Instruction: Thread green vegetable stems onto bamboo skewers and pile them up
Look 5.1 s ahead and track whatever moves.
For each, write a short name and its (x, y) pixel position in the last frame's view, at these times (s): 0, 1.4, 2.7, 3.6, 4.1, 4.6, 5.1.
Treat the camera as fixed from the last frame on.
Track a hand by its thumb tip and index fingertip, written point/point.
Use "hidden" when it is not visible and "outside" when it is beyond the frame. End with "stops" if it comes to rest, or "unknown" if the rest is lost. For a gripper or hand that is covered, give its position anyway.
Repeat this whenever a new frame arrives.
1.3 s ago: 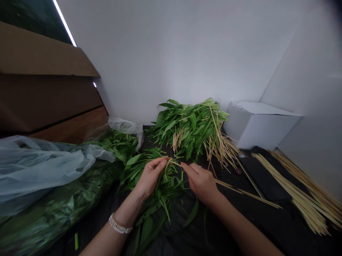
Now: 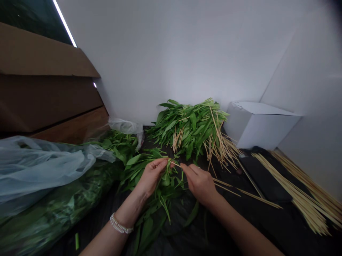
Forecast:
bamboo skewer: (179, 166) (178, 168) (193, 156) (179, 164) (179, 164) (178, 166) (178, 168)
leafy green stem: (167, 172) (171, 174) (184, 167) (175, 174) (175, 174) (175, 175) (173, 177)
left hand: (169, 161)/(171, 160) (173, 166)/(175, 165) (170, 169)/(172, 168) (163, 158)/(163, 155) (163, 159)/(164, 155) (165, 160)/(165, 157) (167, 162)/(166, 162)
right hand: (188, 172)/(180, 164) (184, 173)/(178, 170) (198, 163)/(193, 159) (189, 171)/(181, 164) (189, 172)/(181, 164) (188, 173)/(180, 165) (187, 174)/(179, 167)

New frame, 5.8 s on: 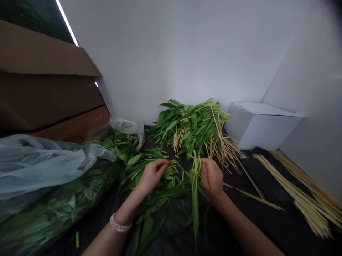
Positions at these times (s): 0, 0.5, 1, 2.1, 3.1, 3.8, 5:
bamboo skewer: (199, 161) (193, 162) (192, 163) (191, 163) (181, 164) (180, 167) (206, 158)
leafy green stem: (197, 178) (190, 176) (188, 175) (187, 175) hidden hidden hidden
leafy green stem: (194, 178) (184, 176) (180, 175) (180, 174) hidden hidden hidden
leafy green stem: hidden hidden (165, 170) (163, 160) (161, 161) (164, 164) (195, 168)
left hand: (169, 165)/(172, 165) (163, 170)/(168, 171) (169, 176)/(171, 175) (165, 159)/(165, 157) (166, 160)/(164, 155) (169, 164)/(168, 161) (170, 177)/(172, 180)
right hand: (203, 166)/(197, 164) (200, 168)/(194, 165) (198, 168)/(192, 166) (197, 168)/(191, 166) (191, 172)/(183, 164) (189, 174)/(181, 168) (209, 165)/(203, 161)

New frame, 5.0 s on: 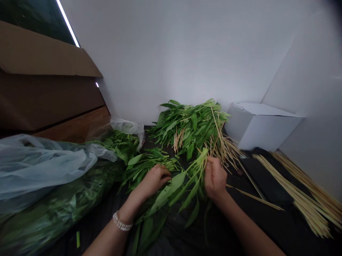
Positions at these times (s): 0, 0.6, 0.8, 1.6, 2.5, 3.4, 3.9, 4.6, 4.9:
bamboo skewer: (206, 159) (197, 160) (185, 164) (181, 166) (181, 167) (212, 158) (205, 160) (184, 164) (182, 165)
leafy green stem: (169, 176) (157, 160) (158, 162) (162, 166) (165, 166) (196, 166) hidden hidden hidden
leafy green stem: hidden hidden hidden hidden hidden hidden (169, 166) (161, 160) (162, 160)
left hand: (170, 177)/(172, 180) (158, 154)/(158, 152) (159, 155)/(160, 152) (164, 158)/(164, 155) (169, 162)/(169, 161) (171, 178)/(173, 180) (170, 167)/(172, 165) (162, 156)/(163, 154) (163, 157)/(164, 154)
right hand: (208, 165)/(203, 161) (201, 166)/(195, 163) (193, 169)/(186, 166) (190, 172)/(183, 166) (189, 173)/(182, 169) (212, 165)/(207, 162) (207, 166)/(202, 163) (191, 170)/(184, 165) (190, 171)/(183, 166)

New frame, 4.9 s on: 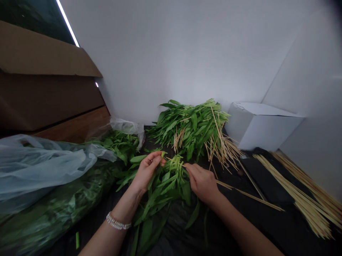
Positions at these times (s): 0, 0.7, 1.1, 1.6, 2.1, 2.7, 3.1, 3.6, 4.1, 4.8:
bamboo skewer: (182, 165) (184, 166) (188, 162) (183, 164) (182, 166) (182, 166) (181, 166) (182, 168) (182, 170) (184, 156)
leafy green stem: (161, 161) (160, 159) (156, 161) (161, 162) (162, 164) (162, 164) (162, 165) (164, 167) (167, 168) (155, 151)
left hand: (163, 157)/(164, 155) (161, 159)/(159, 153) (156, 156)/(155, 151) (163, 158)/(163, 154) (165, 159)/(165, 156) (165, 159)/(165, 156) (166, 159)/(166, 158) (168, 162)/(169, 160) (170, 164)/(169, 163) (166, 160)/(165, 158)
right hand: (190, 171)/(183, 166) (190, 172)/(186, 172) (194, 167)/(190, 164) (192, 172)/(185, 166) (190, 172)/(183, 166) (190, 172)/(183, 166) (190, 172)/(183, 168) (189, 173)/(182, 169) (188, 174)/(181, 171) (199, 162)/(193, 160)

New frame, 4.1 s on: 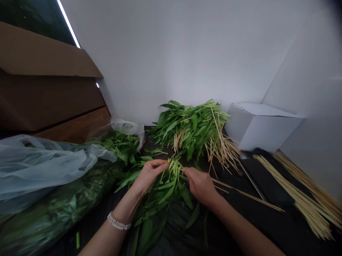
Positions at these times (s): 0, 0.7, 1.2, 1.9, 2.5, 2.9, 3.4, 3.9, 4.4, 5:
bamboo skewer: (182, 170) (184, 156) (221, 136) (278, 136) (226, 111) (224, 117) (227, 119) stops
bamboo skewer: hidden hidden (211, 178) (211, 178) (211, 178) (211, 178) (211, 178) (209, 178) (208, 176) (227, 172)
leafy green stem: (167, 168) (156, 152) hidden hidden hidden hidden hidden hidden hidden hidden
left hand: (170, 164)/(170, 164) (167, 160)/(166, 159) (175, 174)/(176, 167) (175, 174)/(176, 172) (174, 175)/(177, 172) (174, 174)/(176, 172) (172, 171)/(174, 169) (162, 160)/(164, 157) (173, 177)/(173, 176) (174, 174)/(175, 174)
right hand: (188, 174)/(181, 171) (199, 162)/(193, 160) (222, 151)/(218, 148) (279, 133)/(274, 135) (228, 113)/(226, 112) (226, 123)/(224, 116) (200, 160)/(198, 162) (211, 173)/(210, 175) (206, 173)/(205, 175) (202, 164)/(199, 164)

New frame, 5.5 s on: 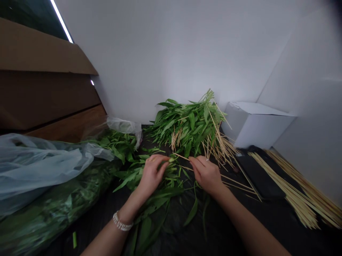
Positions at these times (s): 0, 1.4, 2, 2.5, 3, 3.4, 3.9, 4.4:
bamboo skewer: (206, 166) (180, 165) (179, 165) (178, 167) (179, 168) (200, 157) (189, 163) (183, 163)
leafy green stem: (169, 163) (162, 160) (163, 160) (165, 163) (173, 169) (188, 168) (181, 171) (174, 171)
leafy green stem: hidden hidden hidden hidden hidden hidden (169, 172) (162, 164)
left hand: (168, 163)/(170, 162) (164, 159)/(163, 155) (165, 159)/(164, 156) (167, 162)/(167, 160) (176, 170)/(175, 167) (171, 166)/(175, 164) (172, 172)/(174, 171) (166, 161)/(165, 156)
right hand: (193, 164)/(188, 158) (189, 170)/(181, 163) (189, 171)/(181, 164) (187, 173)/(180, 166) (182, 174)/(176, 171) (203, 162)/(197, 159) (194, 167)/(188, 164) (189, 168)/(184, 163)

